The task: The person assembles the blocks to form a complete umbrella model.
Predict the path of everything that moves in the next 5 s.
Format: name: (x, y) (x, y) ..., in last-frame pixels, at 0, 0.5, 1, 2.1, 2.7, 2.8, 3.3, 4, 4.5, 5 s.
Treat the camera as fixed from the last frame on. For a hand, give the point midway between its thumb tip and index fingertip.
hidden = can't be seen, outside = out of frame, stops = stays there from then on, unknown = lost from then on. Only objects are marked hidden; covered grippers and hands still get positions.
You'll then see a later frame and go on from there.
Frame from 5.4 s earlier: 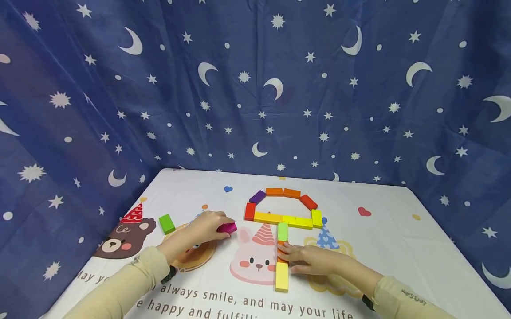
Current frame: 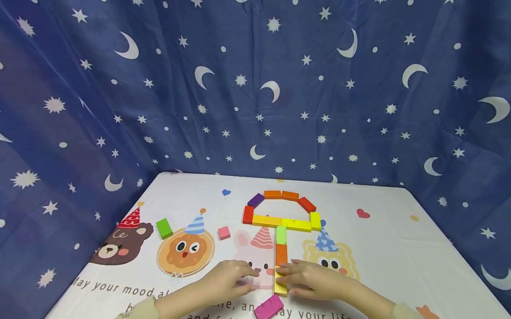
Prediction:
green rectangular block: (164, 228) (164, 228) (164, 228) (164, 228) (164, 230) (165, 230) (167, 231) (182, 233) (203, 243) (225, 256)
left hand: (256, 281) (223, 244) (182, 217) (162, 224) (166, 231) (166, 231) (168, 233) (183, 233) (204, 242) (226, 259)
right hand: (280, 285) (279, 301) (280, 308) stops

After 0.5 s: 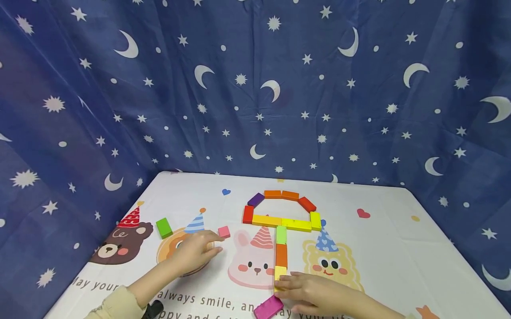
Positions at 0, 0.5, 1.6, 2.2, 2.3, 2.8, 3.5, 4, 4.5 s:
green rectangular block: (164, 228) (164, 228) (164, 228) (164, 229) (164, 229) (166, 231) (182, 233) (203, 243) (225, 256)
left hand: (223, 244) (182, 217) (162, 224) (166, 231) (166, 231) (168, 233) (183, 233) (204, 242) (226, 259)

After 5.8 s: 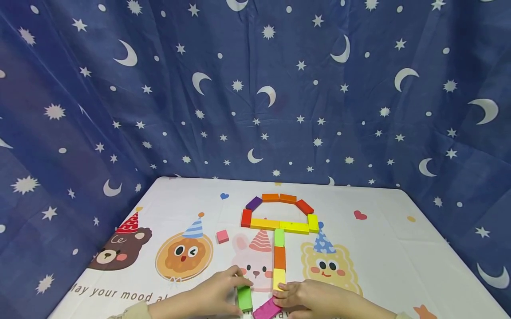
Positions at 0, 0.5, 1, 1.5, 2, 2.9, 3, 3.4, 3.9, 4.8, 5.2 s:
left hand: (248, 301) (250, 305) (253, 307) (249, 308) (252, 309) (253, 311) (254, 308) (253, 290) (231, 251) (226, 238) (224, 238)

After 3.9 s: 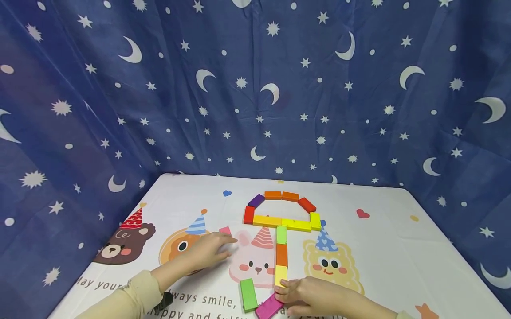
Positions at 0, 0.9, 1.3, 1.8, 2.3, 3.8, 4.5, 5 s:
small pink cube block: (224, 231) (226, 234) (225, 234) (226, 234) (231, 240) (246, 271) stops
left hand: (234, 248) (229, 235) (227, 235) (226, 234) (233, 239) (249, 272) (250, 275) (250, 277)

